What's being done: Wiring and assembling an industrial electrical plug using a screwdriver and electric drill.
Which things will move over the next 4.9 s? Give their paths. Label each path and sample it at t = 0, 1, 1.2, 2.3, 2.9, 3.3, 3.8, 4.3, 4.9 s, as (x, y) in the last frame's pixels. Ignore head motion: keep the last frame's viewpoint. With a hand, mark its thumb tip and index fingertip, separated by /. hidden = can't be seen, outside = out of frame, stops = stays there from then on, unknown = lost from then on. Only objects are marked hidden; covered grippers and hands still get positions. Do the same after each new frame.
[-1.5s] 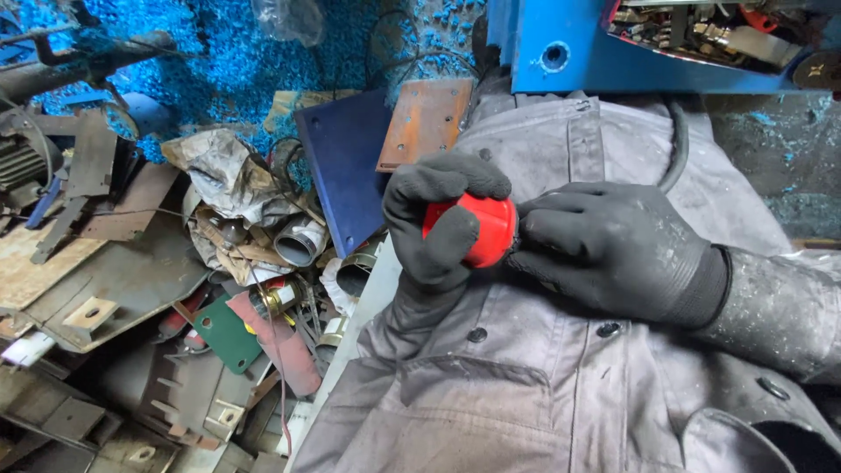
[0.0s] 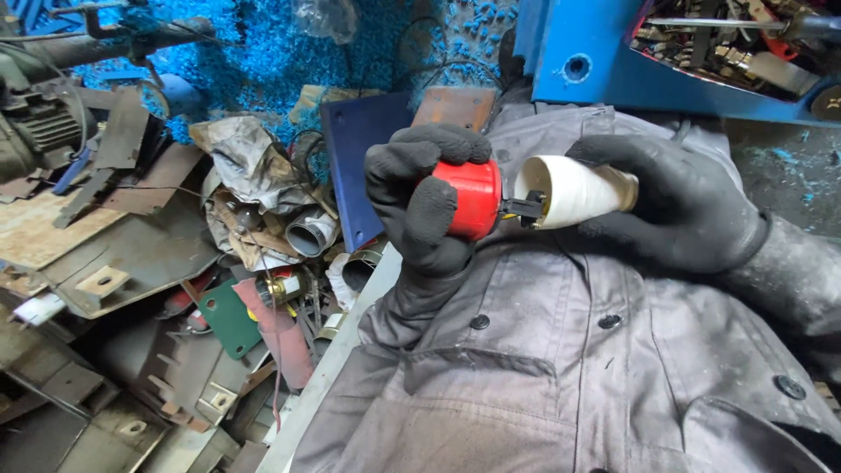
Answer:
red plug head: (468, 200) (446, 170) (444, 161) (481, 160) (480, 174) (483, 185) (492, 179) (495, 181) (513, 167)
white plug housing: (574, 191) (580, 201) (577, 202) (575, 199) (574, 194) (587, 191) (591, 190) (590, 199) (585, 202)
left hand: (442, 189)/(431, 160) (398, 138)/(409, 117) (396, 132)/(414, 109) (440, 134)/(452, 112) (432, 151)/(447, 110) (436, 157)/(435, 127) (440, 146)/(450, 115) (446, 159)/(453, 119) (476, 141)/(483, 108)
right hand: (585, 235)/(577, 154) (631, 258)/(640, 172) (628, 256)/(636, 170) (632, 247)/(627, 218) (602, 253)/(651, 202) (585, 242)/(630, 163) (601, 243)/(634, 157) (582, 255)/(651, 172) (573, 268)/(634, 176)

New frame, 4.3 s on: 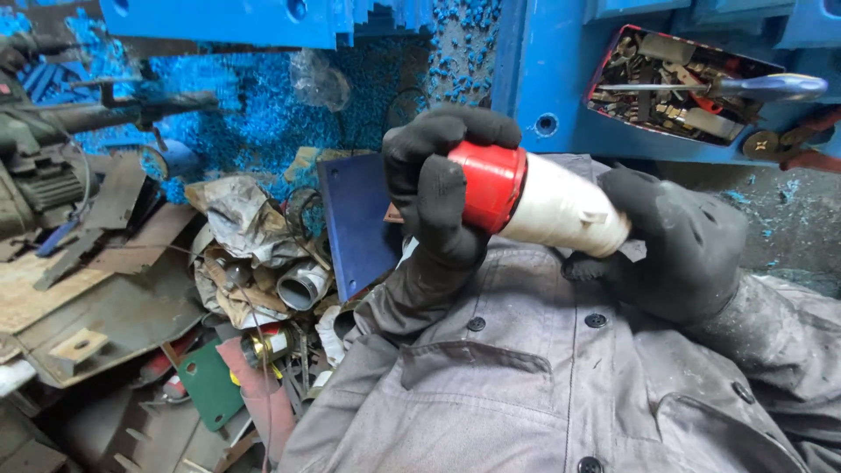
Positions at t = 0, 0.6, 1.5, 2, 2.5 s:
red plug head: (489, 185) (502, 179) (503, 180) (516, 129) (522, 137)
white plug housing: (565, 209) (561, 209) (564, 209) (574, 176) (579, 183)
left hand: (451, 168)/(456, 139) (473, 158)/(478, 134) (477, 160)/(483, 137) (478, 127)/(491, 85) (528, 139)/(503, 97)
right hand: (562, 259)/(609, 183) (555, 266)/(596, 184) (554, 244)/(585, 165) (562, 251)/(591, 139) (575, 238)/(592, 141)

